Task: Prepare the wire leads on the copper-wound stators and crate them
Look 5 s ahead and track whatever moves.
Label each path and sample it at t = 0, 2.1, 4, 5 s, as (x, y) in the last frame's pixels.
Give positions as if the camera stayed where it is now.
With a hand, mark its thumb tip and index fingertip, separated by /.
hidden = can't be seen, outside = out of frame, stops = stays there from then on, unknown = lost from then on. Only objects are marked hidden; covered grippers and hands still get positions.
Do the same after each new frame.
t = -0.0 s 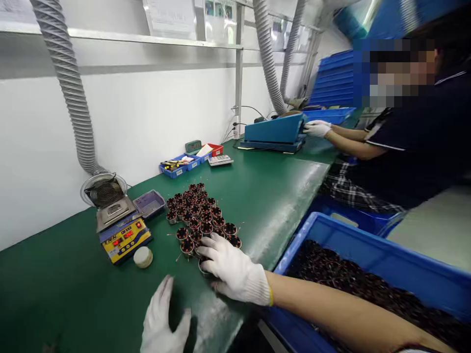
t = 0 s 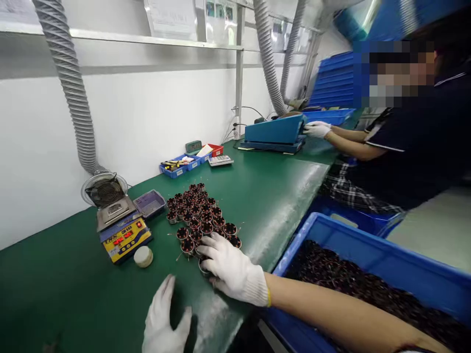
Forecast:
copper-wound stator: (207, 265) (124, 335) (133, 344) (137, 327)
right hand: (213, 283)/(204, 267) (131, 310)/(128, 318) (125, 333)/(129, 335) (143, 302)/(146, 305)

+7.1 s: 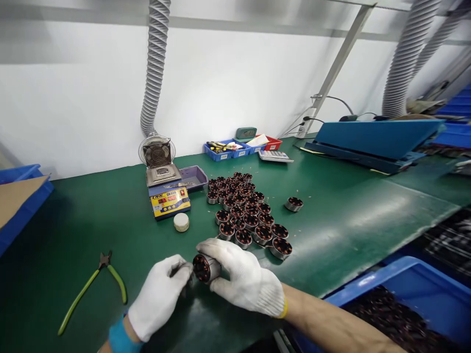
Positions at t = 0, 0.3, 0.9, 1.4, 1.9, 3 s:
copper-wound stator: (206, 268) (207, 266) (213, 251) (212, 255) (216, 232) (194, 213)
small round whitish jar lid: (181, 221) (181, 221) (181, 221) (180, 220) (161, 227) (137, 240)
left hand: (193, 264)/(184, 281) (190, 259)/(184, 269) (169, 237)/(171, 248) (189, 222)/(179, 215) (158, 218)/(161, 218) (234, 330)/(237, 295)
right hand: (219, 279)/(200, 249) (219, 279)/(201, 250) (213, 270)/(204, 238) (213, 272)/(212, 259) (213, 245)/(209, 222) (188, 204)/(190, 211)

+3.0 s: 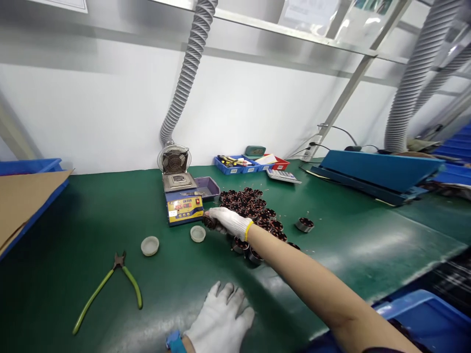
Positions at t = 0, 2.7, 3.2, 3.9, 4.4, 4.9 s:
copper-wound stator: (211, 222) outside hidden hidden hidden hidden
copper-wound stator: (242, 243) (242, 243) (242, 243) (242, 243) (247, 242) (208, 292)
right hand: (206, 212)/(206, 220) outside unknown

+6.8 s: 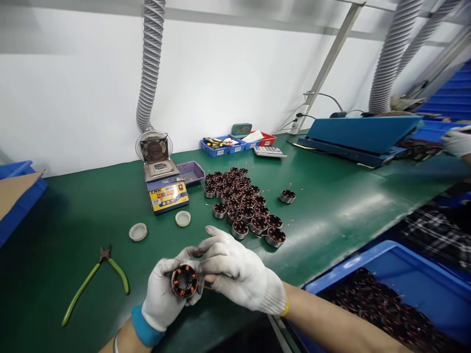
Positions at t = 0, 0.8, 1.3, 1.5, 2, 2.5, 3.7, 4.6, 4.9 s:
copper-wound stator: (185, 280) (194, 285) (193, 284) (186, 270) (198, 285) (190, 285) (197, 252) (207, 254) (206, 248)
left hand: (180, 258)/(197, 254) (189, 248)/(194, 260) (196, 251)/(205, 271) (183, 244)/(194, 256) (196, 258)/(207, 272) unknown
right hand: (207, 279)/(201, 273) (205, 284)/(205, 288) (211, 256)/(216, 263) (208, 253)/(209, 250) (202, 262)/(200, 267) (199, 278)/(196, 279) (195, 266)/(197, 236) (211, 257)/(202, 244) (212, 250)/(202, 239)

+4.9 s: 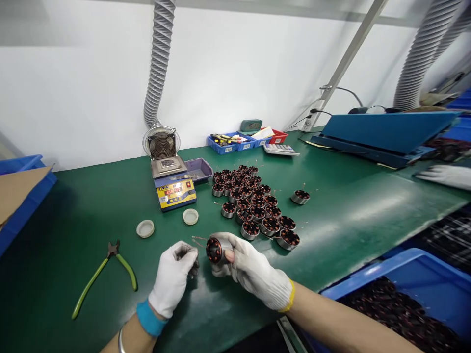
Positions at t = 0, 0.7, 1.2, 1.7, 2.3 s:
copper-wound stator: (218, 250) (209, 216) (200, 209) (196, 202) (177, 152)
left hand: (197, 247)/(192, 262) (185, 237)/(186, 242) (198, 244)/(199, 248) (200, 246)/(202, 249) (207, 255)/(208, 245)
right hand: (224, 252)/(213, 239) (207, 209)/(207, 212) (191, 202)/(196, 211) (196, 212)/(191, 198) (176, 161)/(172, 148)

